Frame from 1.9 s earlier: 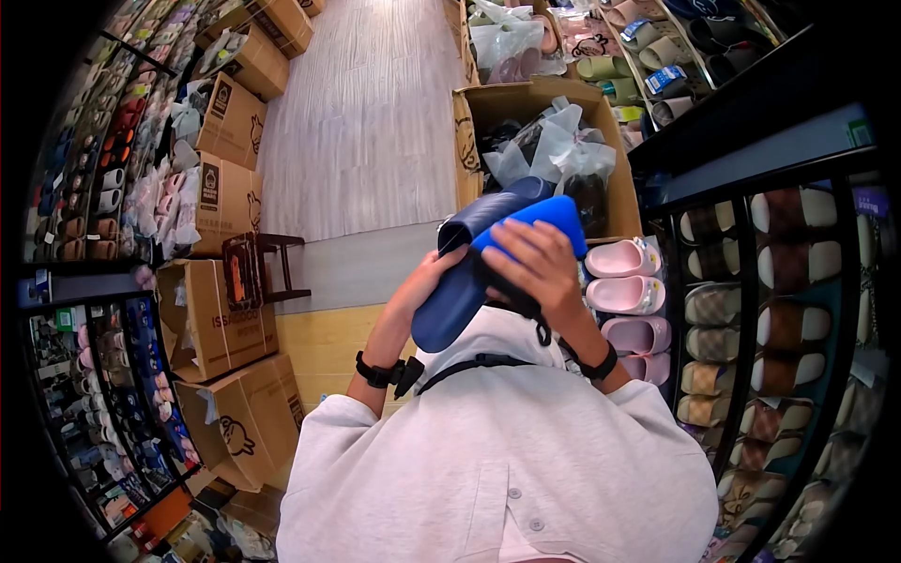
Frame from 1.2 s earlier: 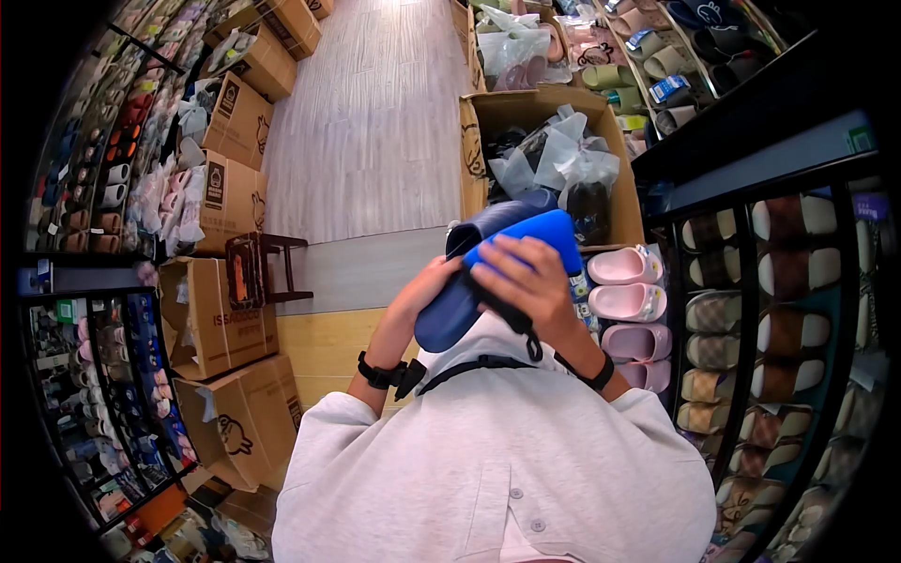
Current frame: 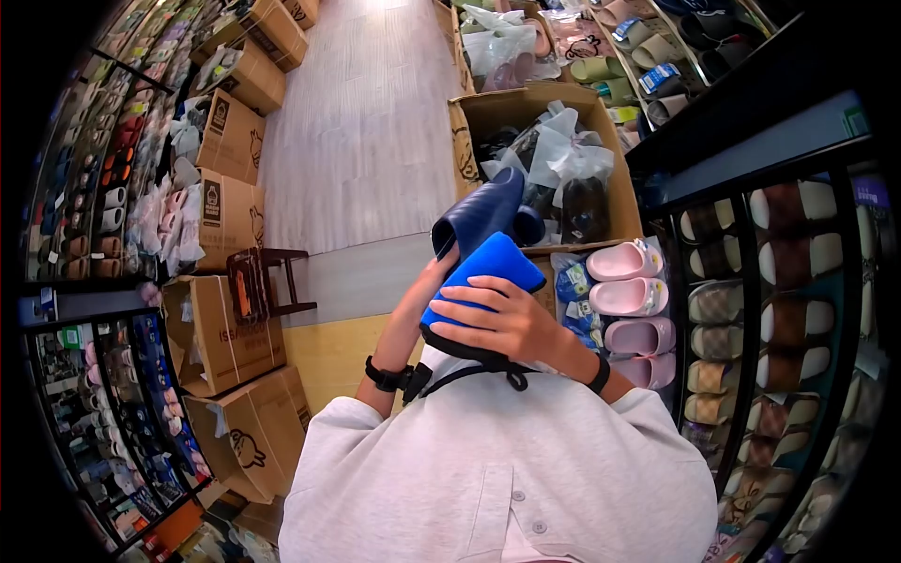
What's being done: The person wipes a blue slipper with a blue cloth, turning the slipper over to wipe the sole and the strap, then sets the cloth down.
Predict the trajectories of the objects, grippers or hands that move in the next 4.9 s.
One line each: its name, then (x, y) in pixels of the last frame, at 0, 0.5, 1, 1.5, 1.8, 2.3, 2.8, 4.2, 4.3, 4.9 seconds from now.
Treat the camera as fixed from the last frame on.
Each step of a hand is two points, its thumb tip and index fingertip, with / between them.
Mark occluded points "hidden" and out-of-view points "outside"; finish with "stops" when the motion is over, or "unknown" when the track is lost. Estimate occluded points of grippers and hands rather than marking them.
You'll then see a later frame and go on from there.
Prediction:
navy blue slipper: (472, 246) (508, 265) (506, 261) (493, 232) (495, 225) (506, 226) (534, 266) (553, 268) (552, 267) (544, 258)
blue cloth with black edge: (483, 293) (586, 214) (574, 222) (553, 244) (560, 232) (546, 255) (602, 292) (596, 299) (587, 296) (594, 301)
left hand: (443, 249)/(462, 250) (496, 256)/(500, 215) (476, 277)/(494, 218) (467, 239)/(471, 185) (472, 226)/(481, 170) (478, 221)/(502, 170) (512, 252)/(539, 225) (533, 251)/(539, 263) (535, 247)/(539, 258) (552, 239)/(552, 253)
right hand: (466, 330)/(436, 320) (574, 202)/(584, 184) (554, 207)/(564, 185) (505, 257)/(518, 225) (516, 231)/(537, 195) (496, 252)/(519, 219) (559, 276)/(595, 253) (557, 289)/(573, 260) (546, 290)/(557, 257) (546, 276)/(585, 261)

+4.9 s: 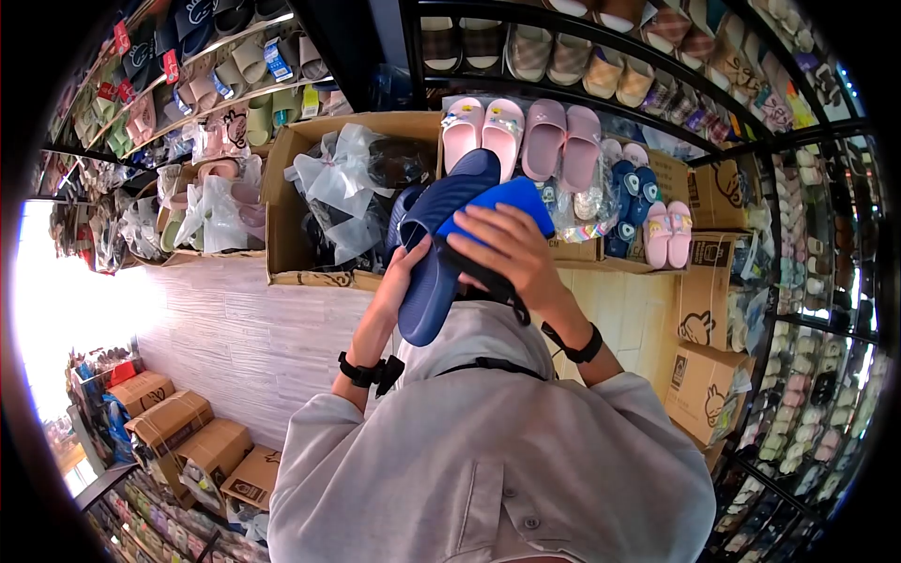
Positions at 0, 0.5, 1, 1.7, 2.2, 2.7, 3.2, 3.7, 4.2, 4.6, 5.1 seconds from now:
navy blue slipper: (441, 246) (439, 256) (435, 262) (432, 277) (443, 289) (438, 278) (430, 282) (428, 276) (430, 277) (427, 263) (410, 269)
blue cloth with black edge: (497, 228) (506, 233) (497, 240) (493, 269) (506, 265) (482, 277) (480, 279) (471, 285) (473, 271) (438, 297) (436, 277)
left hand: (424, 236)/(437, 235) (425, 243)/(438, 246) (420, 248)/(432, 251) (422, 264)/(431, 265) (435, 273)/(442, 276) (421, 269)/(417, 227) (416, 286)/(406, 229) (411, 287)/(399, 232) (411, 286)/(402, 234) (395, 272)/(408, 262) (398, 272)/(416, 264)
right hand: (460, 271)/(453, 233) (475, 258)/(465, 220) (467, 269)/(454, 235) (448, 301)/(444, 267) (459, 283)/(464, 245) (443, 316)/(434, 287) (447, 325)/(433, 297) (445, 333)/(426, 310) (449, 311)/(429, 290) (425, 340)/(392, 337) (408, 331)/(389, 304)

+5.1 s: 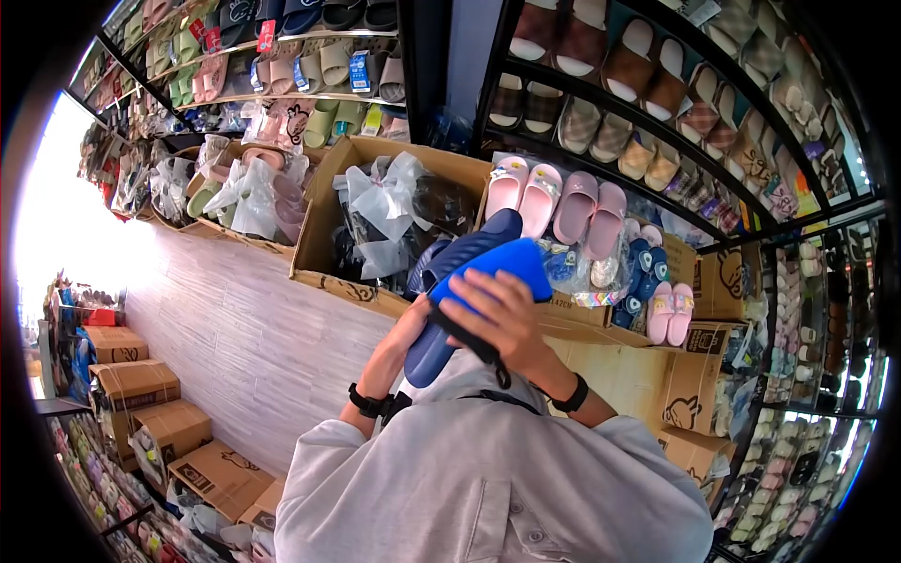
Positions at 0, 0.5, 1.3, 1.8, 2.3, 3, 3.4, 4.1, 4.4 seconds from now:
navy blue slipper: (448, 289) (461, 306) (460, 250) (594, 265) (682, 297) (662, 278) (631, 256) (617, 252) (617, 242)
blue cloth with black edge: (491, 286) (530, 274) (523, 314) (641, 333) (719, 321) (694, 294) (655, 257) (636, 251) (641, 242)
left hand: (438, 288)/(453, 287) (451, 289)/(467, 290) (432, 267)/(439, 253) (554, 271)/(562, 248) (660, 285)/(664, 262) (652, 252)/(649, 267) (628, 230)/(621, 249) (612, 231)/(602, 251) (609, 221)/(599, 243)
right hand: (451, 332)/(445, 299) (483, 301)/(488, 263) (497, 350)/(478, 335) (612, 360)/(605, 355) (679, 347)/(707, 328) (649, 305)/(671, 278) (623, 266)/(632, 235) (607, 262)/(617, 229) (606, 249)/(622, 216)

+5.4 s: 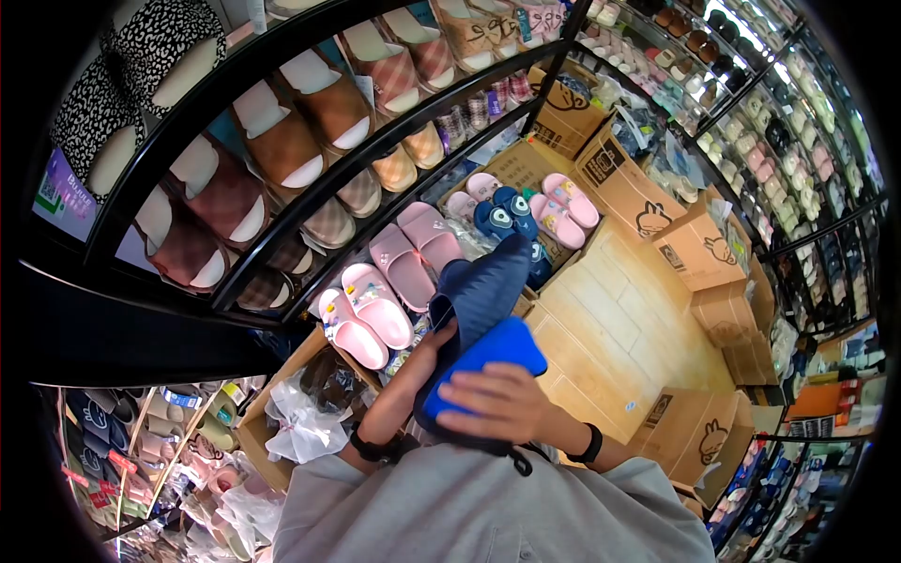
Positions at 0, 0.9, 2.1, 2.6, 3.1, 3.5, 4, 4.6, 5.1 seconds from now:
navy blue slipper: (472, 317) (488, 317) (478, 286) (502, 329) (494, 340) (494, 329) (492, 342) (506, 342) (492, 346)
blue cloth with black edge: (486, 377) (552, 383) (695, 393) (709, 361) (684, 359) (695, 371) (669, 372) (668, 365) (632, 370)
left hand: (452, 315)/(468, 323) (464, 324)/(476, 320) (433, 349)/(444, 341) (476, 330)/(479, 326) (476, 332)/(482, 323) (473, 329)/(476, 312) (464, 327)/(470, 322) (470, 334)/(479, 305) (464, 330)/(471, 298)
right hand: (467, 422)/(441, 406) (477, 411)/(455, 390) (498, 403)/(479, 380) (522, 394)/(501, 378) (534, 382)/(524, 362) (527, 384)/(512, 367) (534, 377)/(548, 344) (559, 362)/(584, 326) (545, 364)/(565, 328)

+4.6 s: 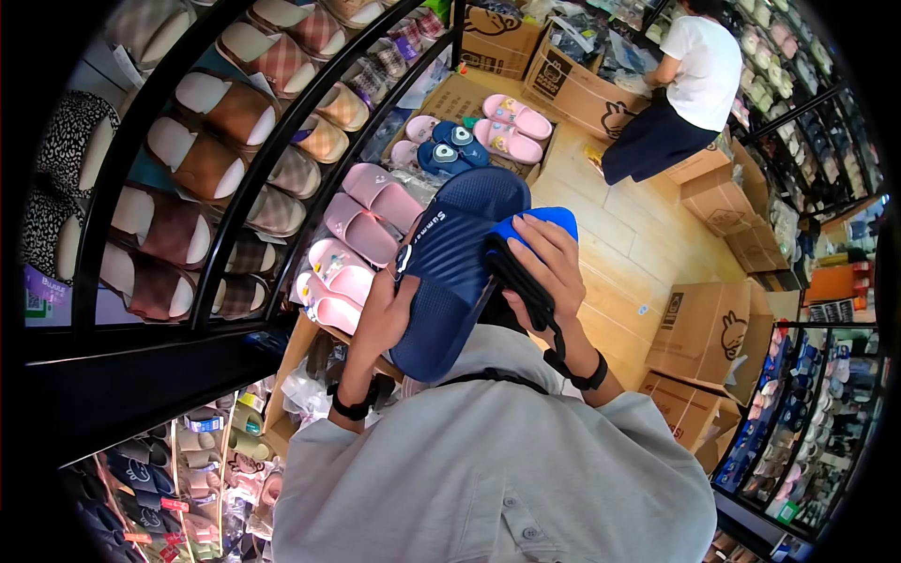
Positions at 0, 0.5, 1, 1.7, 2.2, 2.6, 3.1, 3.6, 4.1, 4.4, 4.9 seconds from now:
navy blue slipper: (453, 273) (442, 281) (427, 290) (398, 260) (399, 242) (376, 235) (374, 237) (376, 223) (402, 200) (418, 205) (415, 200)
blue cloth with black edge: (532, 253) (499, 271) (458, 244) (300, 234) (304, 319) (410, 290) (446, 288) (416, 310) stops
left hand: (412, 275)/(417, 244) (406, 273)/(409, 239) (396, 269)/(398, 263) (364, 260)/(379, 253) (373, 247)/(393, 239) (350, 234)/(374, 229) (356, 241)/(382, 234) (369, 224)/(387, 228) (370, 202)/(401, 200) (379, 202)/(398, 205) (377, 202)/(391, 198)
right hand: (493, 281)/(506, 235) (484, 286)/(489, 242) (473, 278)/(472, 232) (426, 328)/(400, 317) (417, 332)/(392, 309) (437, 279)/(428, 250) (465, 310)/(439, 300) (429, 339)/(421, 322) (391, 369)/(382, 360) (390, 372)/(381, 367) (384, 370)/(369, 355)

